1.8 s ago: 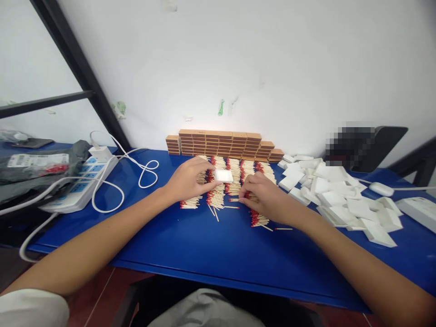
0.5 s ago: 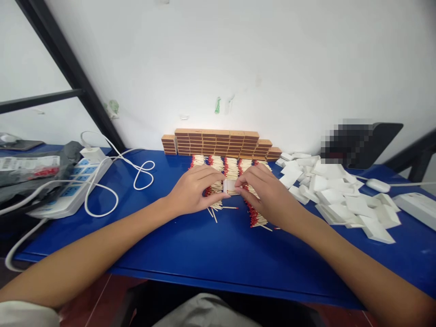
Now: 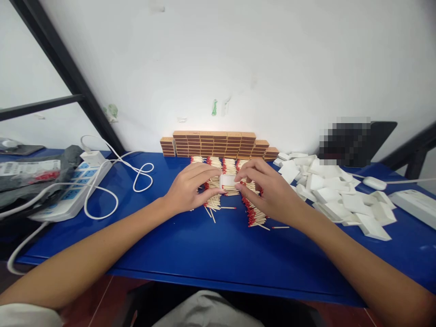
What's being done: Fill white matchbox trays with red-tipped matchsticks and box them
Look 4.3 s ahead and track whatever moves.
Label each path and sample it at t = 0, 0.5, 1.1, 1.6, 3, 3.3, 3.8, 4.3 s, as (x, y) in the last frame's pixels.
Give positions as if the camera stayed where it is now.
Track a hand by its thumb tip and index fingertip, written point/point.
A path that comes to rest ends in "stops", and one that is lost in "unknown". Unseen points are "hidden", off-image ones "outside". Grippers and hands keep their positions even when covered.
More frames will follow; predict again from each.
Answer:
white matchbox tray: (229, 183) (231, 189) (232, 197) (218, 177) (220, 180) stops
left hand: (224, 194)/(225, 175) (226, 199)/(227, 181) (228, 210)/(230, 192) (218, 188)/(212, 175) (220, 190)/(213, 178) stops
right hand: (240, 185)/(235, 183) (233, 191)/(236, 186) (228, 199)/(231, 195) (238, 192)/(239, 193) (233, 201)/(234, 202) stops

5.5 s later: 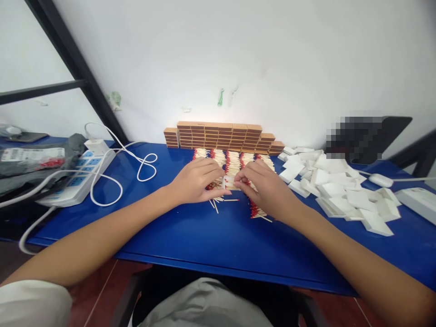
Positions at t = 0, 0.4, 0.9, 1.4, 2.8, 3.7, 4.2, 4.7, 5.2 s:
white matchbox tray: (230, 183) (231, 183) (225, 172) (221, 169) (217, 162) (223, 173) (228, 177) (228, 176) (226, 169)
small bunch of red-tipped matchsticks: hidden hidden hidden (234, 191) (237, 184) (235, 171) (230, 176) (229, 175) hidden
left hand: (231, 195)/(228, 179) (232, 195)/(228, 178) (222, 184)/(220, 166) (215, 180)/(214, 164) (215, 171)/(209, 161) (222, 183)/(218, 169) (226, 187)/(222, 173) (227, 187)/(223, 171) (224, 178)/(219, 164)
right hand: (238, 182)/(237, 185) (236, 181)/(237, 185) (242, 178)/(239, 178) (242, 188)/(240, 191) (240, 182)/(244, 189) (242, 169)/(244, 174) (236, 174)/(237, 177) (235, 173)/(236, 176) (237, 168)/(233, 169)

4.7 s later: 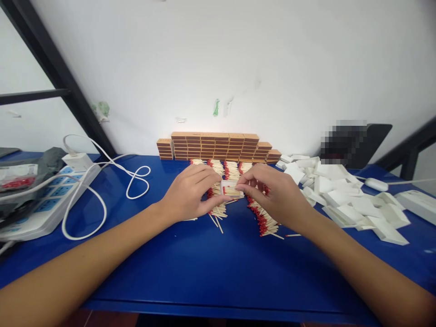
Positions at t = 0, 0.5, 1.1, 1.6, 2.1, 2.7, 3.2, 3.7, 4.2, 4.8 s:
white matchbox tray: (232, 189) (228, 181) (222, 174) (232, 190) (231, 186) (226, 180) stops
small bunch of red-tipped matchsticks: hidden hidden (231, 204) (233, 188) hidden hidden hidden hidden hidden hidden
left hand: (231, 202)/(226, 183) (227, 192)/(220, 176) (220, 184)/(214, 172) (228, 199)/(226, 182) (231, 198)/(225, 180) (225, 192)/(219, 176) (225, 193)/(217, 177) stops
right hand: (239, 185)/(240, 189) (241, 180)/(237, 182) (235, 199)/(235, 203) (241, 183)/(241, 185) (240, 185)/(238, 182) (241, 190)/(239, 186) (241, 199)/(242, 203) (240, 198)/(238, 202) (242, 199)/(245, 203) (242, 196)/(245, 201)

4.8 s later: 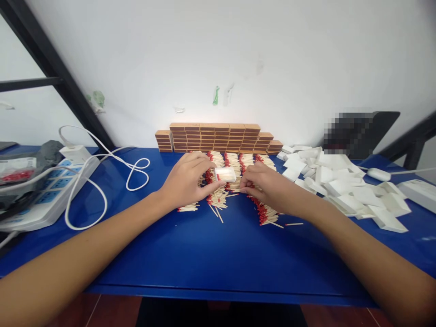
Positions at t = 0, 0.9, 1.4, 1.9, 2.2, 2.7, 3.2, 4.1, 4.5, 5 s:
white matchbox tray: (225, 174) (231, 188) (231, 186) (230, 184) (230, 184) (231, 188) (231, 188) (223, 170) stops
left hand: (225, 185)/(217, 171) (233, 198)/(226, 180) (232, 196)/(227, 180) (233, 196)/(227, 178) (233, 196)/(227, 178) (234, 200)/(230, 182) (233, 200)/(230, 183) (223, 180)/(215, 166) stops
right hand: (241, 187)/(244, 192) (241, 181)/(244, 185) (240, 183)/(241, 187) (236, 181)/(238, 185) (236, 181)/(237, 185) (236, 188)/(235, 193) (236, 189)/(237, 194) (244, 178)/(246, 182) (240, 189)/(242, 194) (237, 188)/(239, 194)

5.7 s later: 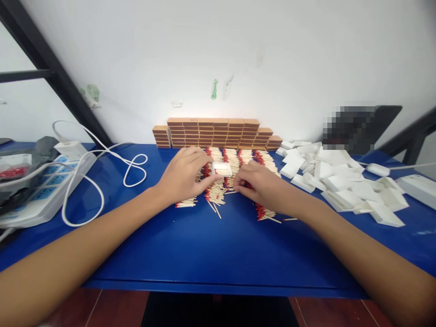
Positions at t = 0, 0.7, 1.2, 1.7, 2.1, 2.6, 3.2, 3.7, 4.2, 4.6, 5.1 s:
white matchbox tray: (221, 169) (222, 170) (222, 170) (221, 170) (224, 175) (229, 181) (228, 179) (220, 165) (221, 167) stops
small bunch of red-tipped matchsticks: (232, 190) (234, 188) (234, 188) (236, 178) (235, 175) (230, 178) hidden hidden hidden hidden hidden
left hand: (221, 178)/(214, 166) (222, 179)/(214, 166) (222, 180)/(214, 165) (222, 180)/(213, 166) (225, 186)/(217, 170) (231, 192)/(225, 174) (231, 190)/(223, 172) (222, 173)/(211, 162) stops
right hand: (236, 185)/(238, 192) (239, 186)/(237, 189) (239, 185)/(242, 190) (240, 176)/(246, 181) (239, 173)/(243, 175) (233, 176)/(236, 179) (235, 179)/(239, 182) (239, 170)/(241, 173) (236, 185)/(235, 186) (237, 185)/(239, 189) (237, 188)/(239, 191)

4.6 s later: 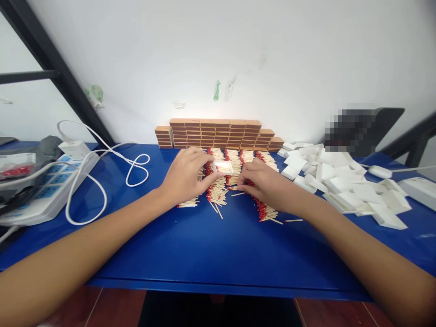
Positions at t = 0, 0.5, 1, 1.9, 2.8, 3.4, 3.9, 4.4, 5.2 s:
white matchbox tray: (223, 168) (223, 169) (224, 170) (221, 168) (222, 170) (232, 183) (231, 184) (228, 170) (224, 168)
left hand: (224, 176)/(215, 164) (223, 177)/(215, 164) (224, 178)/(216, 165) (222, 175)/(213, 163) (222, 176)/(214, 166) (233, 193)/(227, 177) (231, 192)/(228, 176) (227, 180)/(219, 166) (223, 175)/(215, 163)
right hand: (239, 185)/(241, 189) (239, 188)/(241, 192) (240, 189)/(243, 194) (242, 181)/(248, 189) (244, 184)/(248, 191) (237, 179)/(241, 182) (237, 182)/(237, 186) (240, 173)/(245, 176) (238, 187)/(239, 190)

